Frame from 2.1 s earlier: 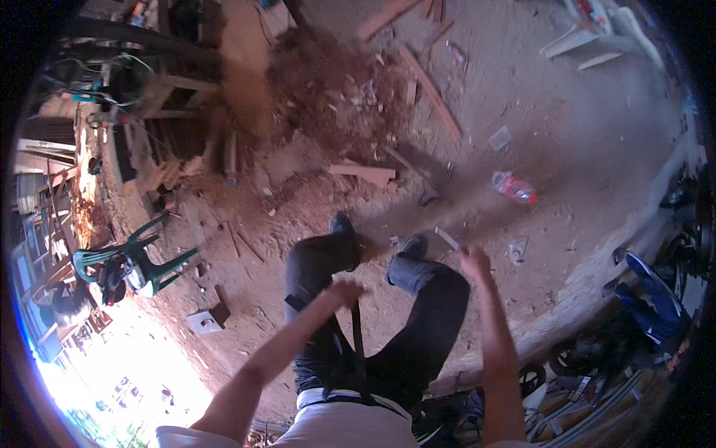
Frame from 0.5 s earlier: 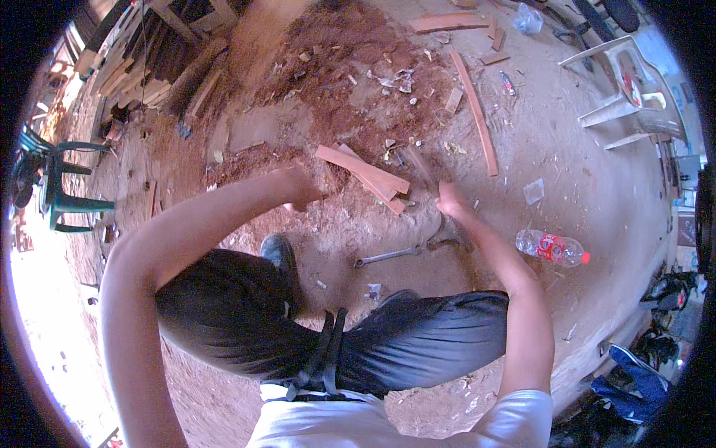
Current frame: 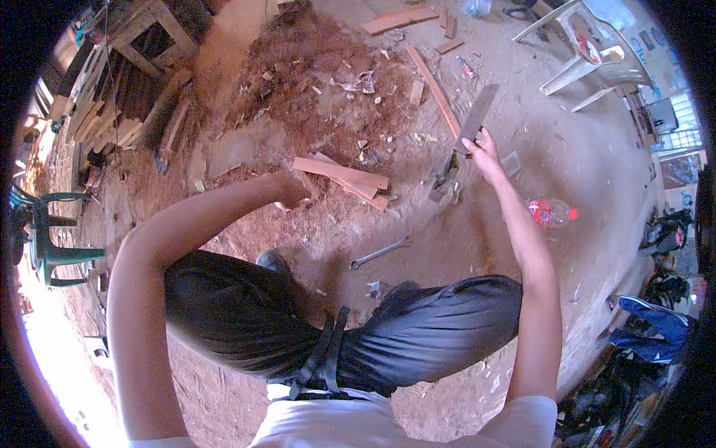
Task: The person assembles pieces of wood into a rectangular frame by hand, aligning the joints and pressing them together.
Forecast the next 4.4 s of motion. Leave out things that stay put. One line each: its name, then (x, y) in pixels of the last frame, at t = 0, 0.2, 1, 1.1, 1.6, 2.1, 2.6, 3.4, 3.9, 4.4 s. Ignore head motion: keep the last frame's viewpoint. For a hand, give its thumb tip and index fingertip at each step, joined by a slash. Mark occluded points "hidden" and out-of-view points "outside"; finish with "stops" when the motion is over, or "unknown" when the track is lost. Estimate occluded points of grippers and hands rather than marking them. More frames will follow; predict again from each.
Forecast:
dark metal bar tool with bracket: (464, 140) (464, 144) (431, 188) (417, 192) (451, 184) (445, 213) (442, 204) stops
short wood strip: (341, 174) (341, 174) (341, 174) (341, 174) (341, 174) (341, 174) (341, 174) (312, 158) (301, 157) (331, 152)
short wood strip: (367, 195) (367, 195) (367, 195) (367, 195) (367, 195) (367, 195) (367, 195) (333, 161) (329, 158) (344, 160)
left hand: (292, 202)/(300, 198) (301, 196)/(308, 189) (386, 218)/(395, 196) (377, 220)/(382, 206) (313, 205)/(317, 197) (285, 207)/(295, 201) (276, 210)/(288, 206) (258, 225)/(267, 214) (255, 228)/(265, 216) (260, 210)/(270, 199)
right hand: (465, 140)/(467, 132) (472, 127)/(466, 124) (433, 166)/(424, 174) (416, 166)/(406, 175) (444, 184)/(451, 171) (452, 217)/(453, 201) (410, 183)/(412, 162) (364, 194)/(363, 172) (360, 191)/(357, 167) (367, 185)/(371, 161)

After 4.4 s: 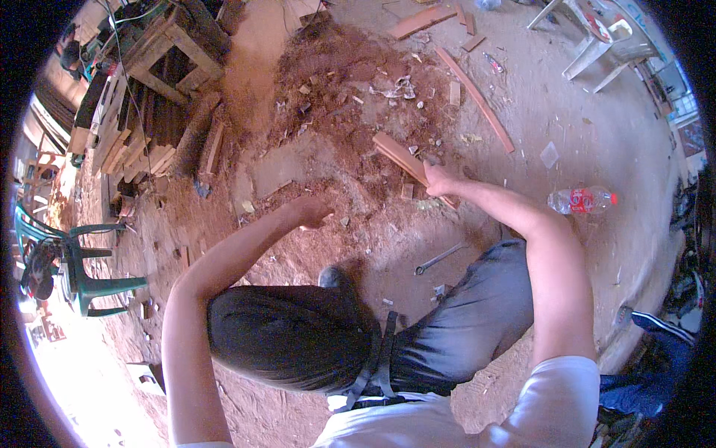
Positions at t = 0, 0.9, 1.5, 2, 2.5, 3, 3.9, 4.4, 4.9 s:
dark metal bar tool with bracket: (500, 202) (500, 202) (500, 202) (500, 202) (500, 202) (500, 202) (500, 202) (500, 202) (493, 217)
short wood strip: (409, 162) (398, 222) (397, 217) (407, 214) (417, 221) (419, 222) (419, 221) (404, 218) (426, 219)
short wood strip: (405, 168) (398, 235) (392, 233) stops
left hand: (321, 225)/(329, 213) (333, 227)/(342, 218) (336, 188)/(337, 186) (351, 196)/(350, 194) (350, 197)/(349, 197) (332, 202)/(333, 198) (306, 233)/(304, 234) (299, 236)/(301, 235) (325, 211)/(327, 205)
right hand: (427, 190)/(427, 165) (432, 230)/(423, 216) (438, 231)/(439, 226) (442, 230)/(441, 228) (439, 238)/(432, 230) (437, 234)/(436, 229) (433, 230)/(426, 220) (424, 229)/(420, 223) (464, 202)/(463, 199)

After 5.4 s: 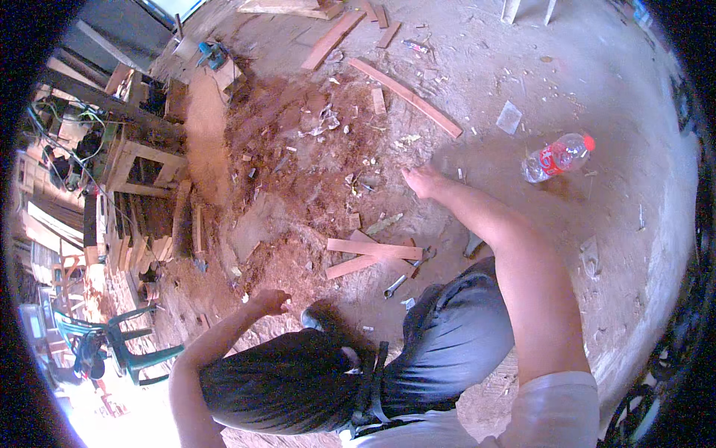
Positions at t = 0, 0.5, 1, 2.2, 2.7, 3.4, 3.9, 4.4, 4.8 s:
dark metal bar tool with bracket: (461, 224) (379, 187) (438, 175) (438, 175) (438, 175) (438, 175) (438, 175) (438, 175) hidden
left hand: (288, 312)/(289, 300) (316, 293)/(317, 281) (332, 239)/(336, 231) (382, 313)/(388, 309) (372, 298)/(378, 295) (336, 145)/(340, 132) (405, 99)/(400, 84) (406, 88)/(395, 75) (410, 95)/(400, 83)
right hand: (417, 189)/(404, 170) (395, 216)/(389, 204) (426, 186)/(421, 181) (436, 258)/(437, 252) (440, 195)/(441, 192) (427, 143)/(428, 141) (435, 121)/(438, 123) (437, 116)/(440, 121) (394, 29)/(394, 34)

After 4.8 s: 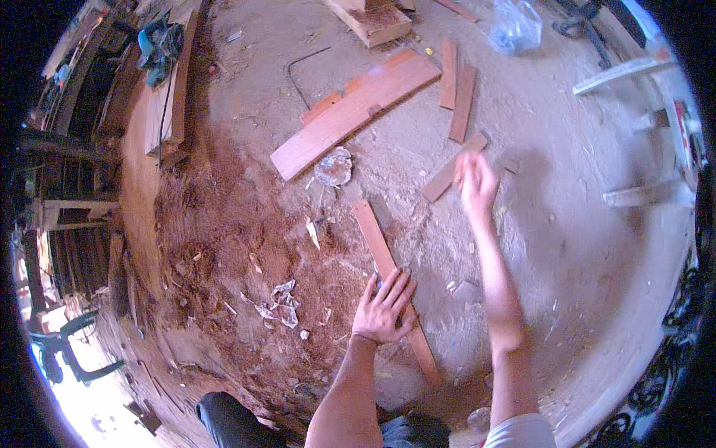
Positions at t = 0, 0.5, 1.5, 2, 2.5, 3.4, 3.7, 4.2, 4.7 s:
clear bluish plastic bag: (515, 27) (515, 27) (493, 69) (504, 103) (497, 105) (516, 109) (517, 109) (513, 120) (513, 120)
bunch of nails: hidden hidden hidden hidden hidden hidden hidden (533, 132) (488, 274)
left hand: (413, 314)/(412, 280) (414, 318)/(413, 284) (412, 321)/(412, 286) (411, 319)/(410, 286) (405, 318)/(404, 286) (412, 317)/(411, 285) (411, 317)/(412, 284) (409, 312)/(412, 283) (403, 299)/(404, 265)
right hand: (467, 158)/(461, 166) (488, 65)/(495, 59) (525, 95)/(525, 88) (508, 99)/(506, 88) (504, 92)/(498, 93) (526, 108)/(525, 105) (526, 106)/(526, 103) (536, 131)/(537, 130) (494, 283)/(487, 278)

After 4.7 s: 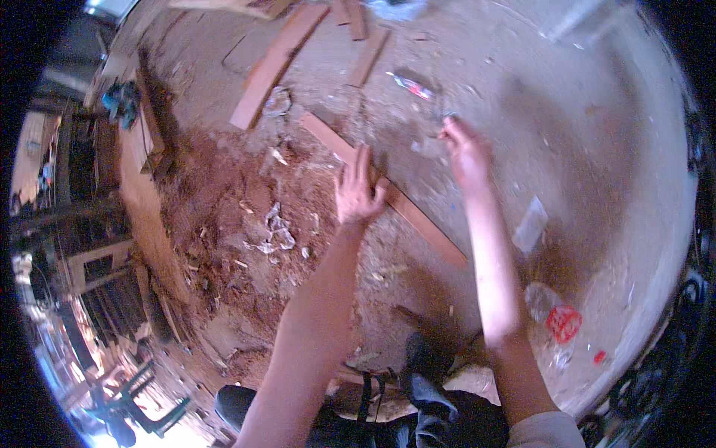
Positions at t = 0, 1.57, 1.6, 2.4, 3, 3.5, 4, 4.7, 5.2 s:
short wood strip: hidden (367, 369) (367, 369) (368, 371) (371, 365) (363, 362) (348, 359) (335, 373) (337, 382)
short wood strip: hidden (377, 394) (377, 394) (377, 394) (377, 394) (377, 394) (377, 394) (359, 379) (350, 401)
bunch of nails: (444, 120) outside (472, 442) (417, 347) stops
left hand: (382, 182)/(366, 149) (340, 308)/(332, 292) (345, 310)/(336, 292) (338, 378)/(347, 372) (340, 365)/(346, 358) (349, 369)/(352, 353) (329, 371)/(322, 358) (331, 379)/(341, 365) (341, 390)/(344, 371)
right hand: (451, 122)/(445, 124) outside/(494, 438) (487, 443)/(489, 431) (422, 340)/(423, 336) (436, 337)/(437, 332) (429, 349)/(428, 343) (420, 364)/(420, 356) (392, 374)/(382, 364) (376, 381)/(377, 364)

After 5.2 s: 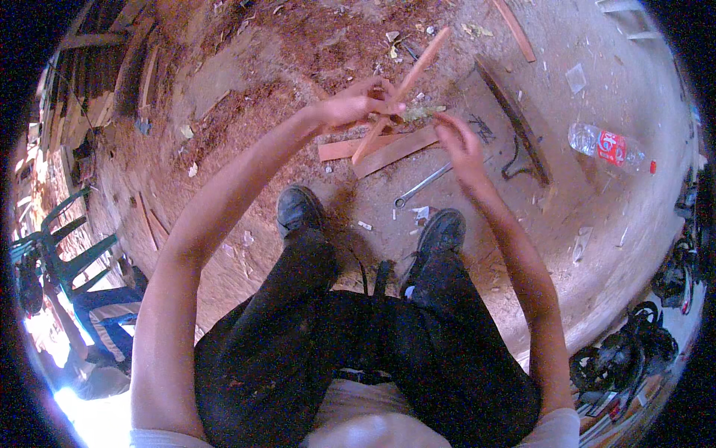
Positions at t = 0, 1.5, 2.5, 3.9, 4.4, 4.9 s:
metal wrench: (423, 185) (423, 185) (423, 185) (438, 147) (305, 57) (200, 94)
short wood strip: (401, 95) (419, 187) (446, 159) (409, 166) stops
short wood strip: (352, 148) (385, 142) (362, 109) stops
left hand: (404, 107)/(402, 99) (386, 149)/(396, 125) (412, 146)/(418, 121) (426, 152)/(432, 127) (285, 73)/(286, 56) (194, 103)/(192, 97)
right hand: (437, 132)/(441, 110) (433, 172)/(425, 165) (447, 156)/(452, 139) (460, 166)/(462, 152) (470, 133)/(473, 112) (538, 159)/(540, 153)

